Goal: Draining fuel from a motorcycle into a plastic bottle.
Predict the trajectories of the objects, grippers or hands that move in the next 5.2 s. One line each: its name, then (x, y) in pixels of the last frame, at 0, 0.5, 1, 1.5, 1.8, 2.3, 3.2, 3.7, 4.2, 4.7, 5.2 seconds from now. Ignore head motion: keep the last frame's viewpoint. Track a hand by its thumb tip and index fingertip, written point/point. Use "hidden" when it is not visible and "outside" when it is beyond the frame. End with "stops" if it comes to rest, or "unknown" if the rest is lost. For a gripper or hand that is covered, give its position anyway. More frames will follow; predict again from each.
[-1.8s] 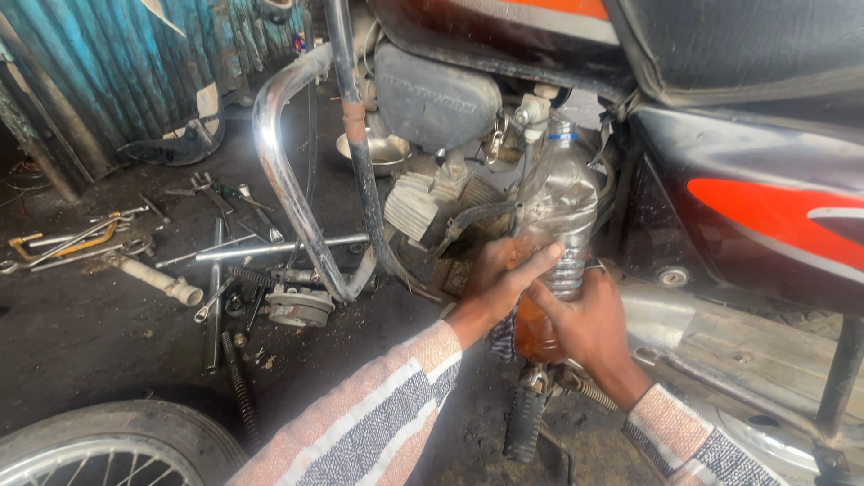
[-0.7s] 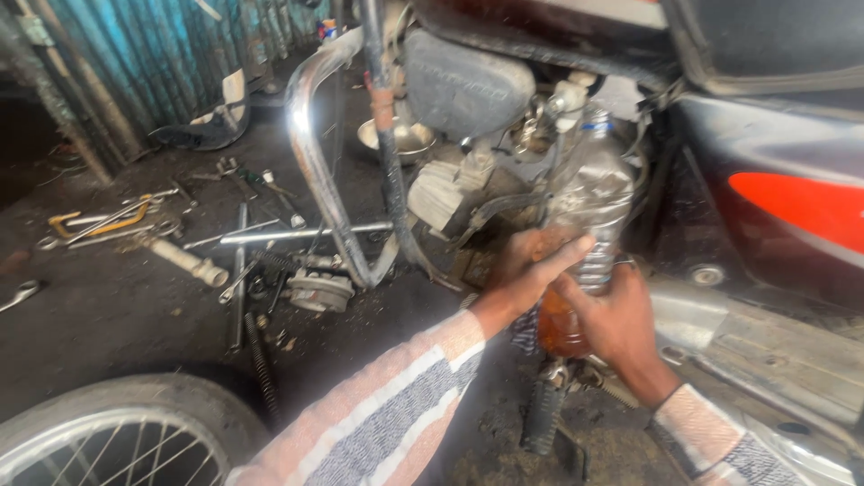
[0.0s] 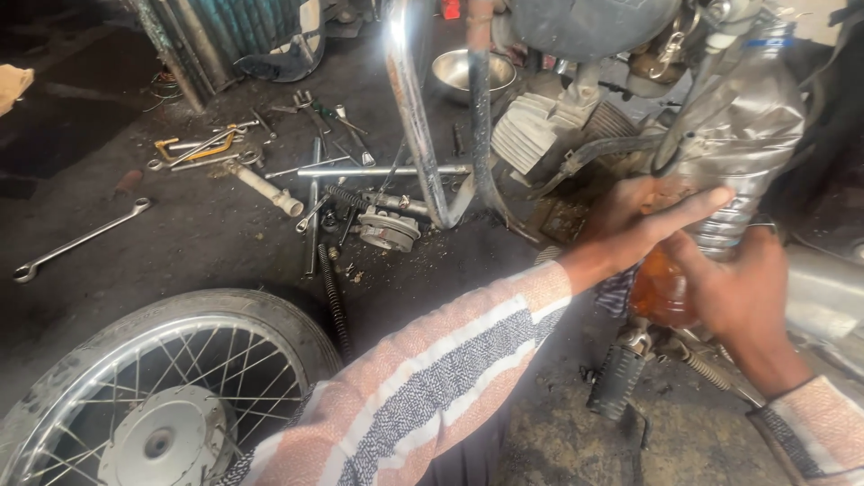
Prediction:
clear plastic bottle: (720, 178) (724, 178) (725, 176) (722, 174) (722, 174) (727, 174) (727, 170) (728, 167) stops
left hand: (719, 202)/(706, 207) (720, 205)/(694, 229) (728, 204)/(717, 213) (725, 202)/(705, 219) (725, 201)/(705, 219) (728, 202)/(694, 226) (719, 203)/(692, 221) (721, 206)/(691, 222) (723, 206)/(701, 217) (727, 202)/(711, 216) (731, 204)/(714, 217)
right hand: (672, 240)/(718, 267) (675, 240)/(730, 267) (676, 239)/(723, 266) (672, 238)/(719, 267) (674, 237)/(718, 262) (675, 236)/(723, 265) (675, 235)/(733, 267) (681, 231)/(723, 259) stops

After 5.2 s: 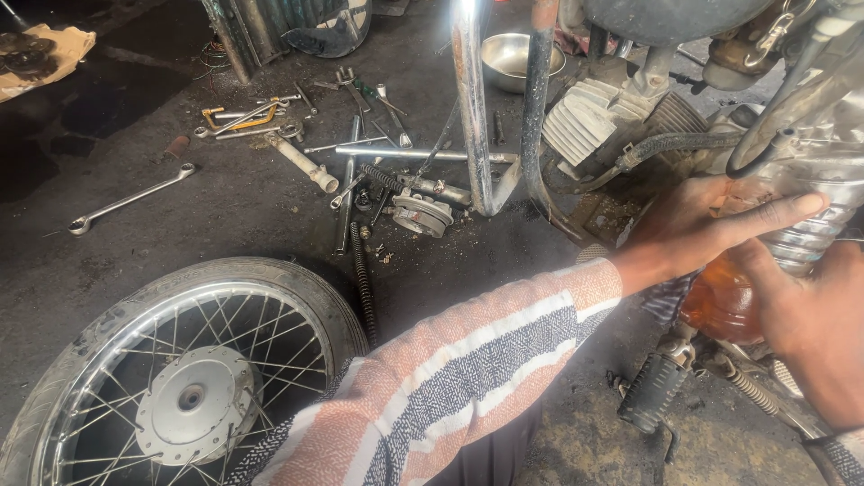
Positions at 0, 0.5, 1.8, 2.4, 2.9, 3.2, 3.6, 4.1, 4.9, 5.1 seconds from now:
left hand: (802, 220)/(773, 234) (791, 220)/(755, 237) (794, 221)/(765, 231) (794, 221)/(754, 238) (795, 221)/(754, 237) (798, 220)/(757, 237) (803, 220)/(757, 239) (804, 220)/(773, 235) (804, 221)/(766, 238) (802, 223)/(755, 242)
right hand: (741, 243)/(772, 276) (736, 247)/(756, 264) (732, 246)/(755, 271) (732, 245)/(759, 273) (734, 245)/(763, 271) (734, 243)/(764, 272) (743, 240)/(800, 232) (741, 239)/(789, 234) (741, 240)/(787, 251) (742, 240)/(806, 234)

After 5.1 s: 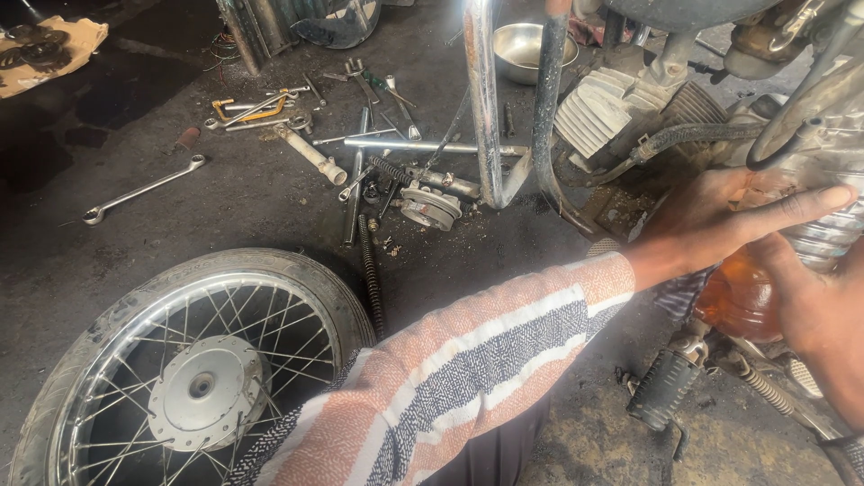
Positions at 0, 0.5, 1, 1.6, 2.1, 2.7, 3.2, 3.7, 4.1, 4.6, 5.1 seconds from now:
left hand: (825, 220)/(773, 239) (827, 220)/(780, 236) (825, 219)/(782, 235) (810, 220)/(779, 237) (816, 218)/(782, 237) (817, 219)/(796, 229) (814, 222)/(786, 235) (811, 223)/(763, 237) (814, 220)/(768, 235) (817, 220)/(781, 234) (818, 221)/(775, 238)
right hand: (759, 237)/(825, 232) (758, 236)/(823, 231) (758, 239)/(804, 260) (756, 242)/(804, 268) (756, 240)/(801, 271) (757, 243)/(808, 275) (753, 245)/(795, 267) (743, 242)/(766, 265) (744, 241)/(769, 271) (755, 243)/(793, 271) (747, 237)/(778, 258)

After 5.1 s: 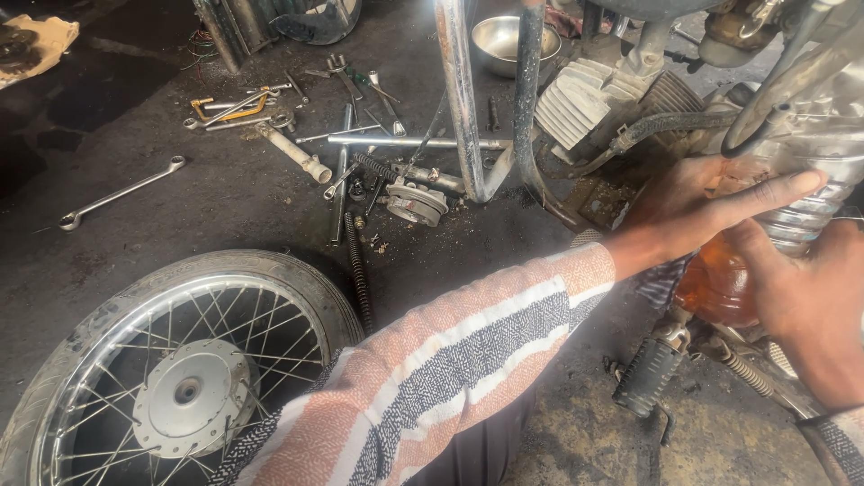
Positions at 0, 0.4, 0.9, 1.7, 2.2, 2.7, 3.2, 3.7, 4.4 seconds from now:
right hand: (732, 221)/(763, 241) (733, 222)/(754, 249) (737, 225)/(775, 254) (737, 230)/(785, 259) (738, 226)/(785, 241) (736, 227)/(780, 253) (735, 227)/(772, 259) (736, 228)/(773, 261) (733, 226)/(774, 265)

